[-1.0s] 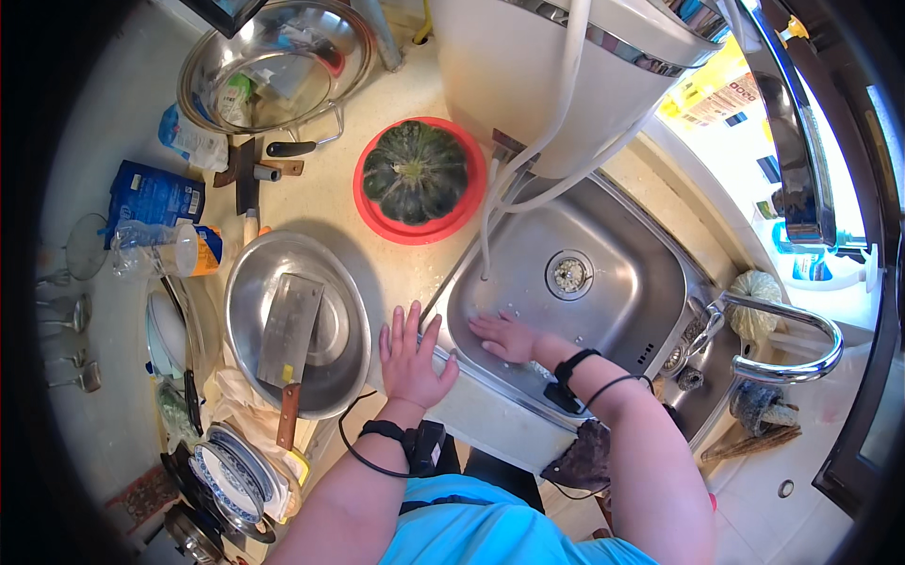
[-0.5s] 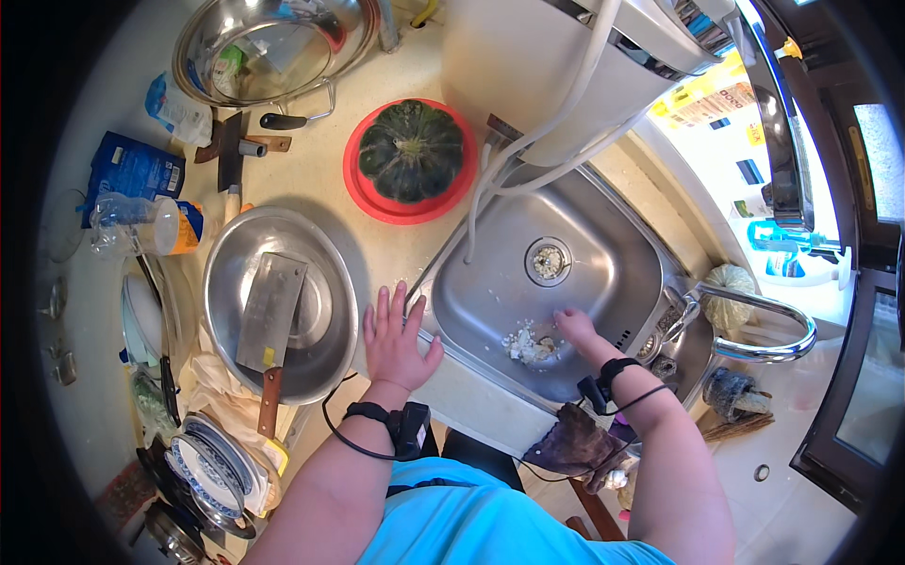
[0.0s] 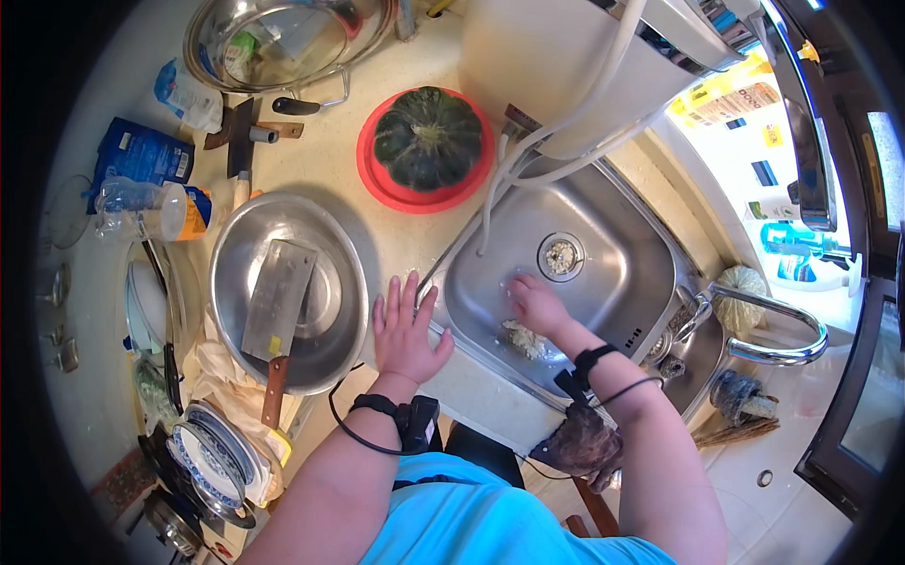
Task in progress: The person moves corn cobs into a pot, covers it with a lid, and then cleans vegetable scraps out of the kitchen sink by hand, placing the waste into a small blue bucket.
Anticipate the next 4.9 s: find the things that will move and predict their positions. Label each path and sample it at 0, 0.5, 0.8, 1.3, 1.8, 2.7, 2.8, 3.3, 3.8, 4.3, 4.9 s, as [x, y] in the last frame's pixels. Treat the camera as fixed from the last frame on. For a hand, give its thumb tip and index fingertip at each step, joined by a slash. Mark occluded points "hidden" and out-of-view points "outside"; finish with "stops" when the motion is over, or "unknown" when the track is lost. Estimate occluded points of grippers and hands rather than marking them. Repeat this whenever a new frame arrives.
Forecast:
handful of white vegetable scraps: [523, 338] [532, 339] [529, 338] [537, 340] [547, 343] [556, 496] [552, 489] [518, 423] [518, 423] [518, 423] hidden
right hand: [518, 301]/[515, 283] [537, 337]/[535, 319] [528, 332]/[529, 317] [516, 352]/[518, 351] [550, 312]/[538, 317] [571, 489]/[561, 485] [565, 482]/[556, 478] [524, 419]/[517, 416] [528, 435]/[526, 432] [558, 477]/[560, 472] [560, 270]/[587, 252]

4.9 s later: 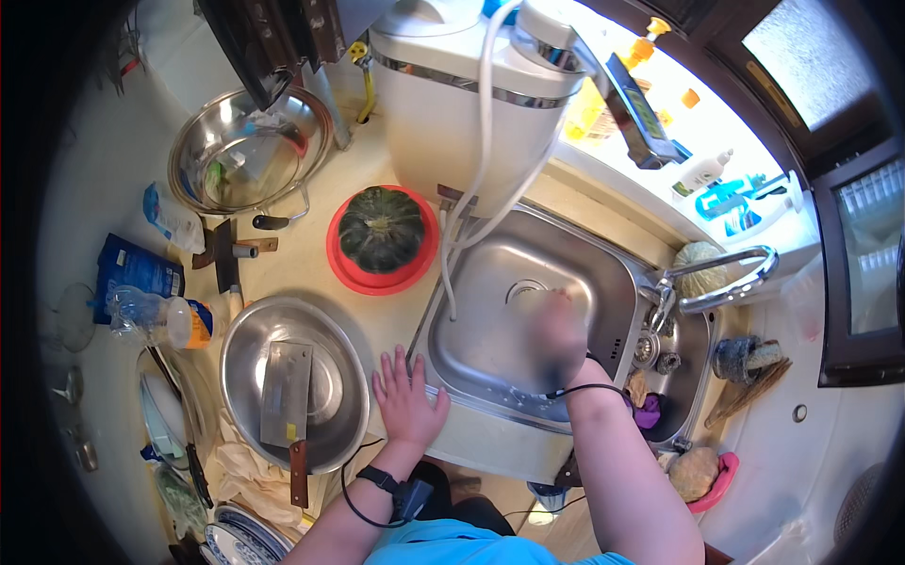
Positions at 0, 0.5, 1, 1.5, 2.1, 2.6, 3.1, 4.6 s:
round metal sink strainer: hidden hidden hidden hidden [542, 303] [613, 435] [603, 522] [537, 470]
right hand: [530, 314]/[549, 290] [497, 346]/[508, 308] [494, 320]/[494, 302] [526, 303]/[524, 297] [543, 308]/[549, 304] [618, 443]/[626, 438] [602, 525]/[606, 522] [531, 478]/[527, 479]

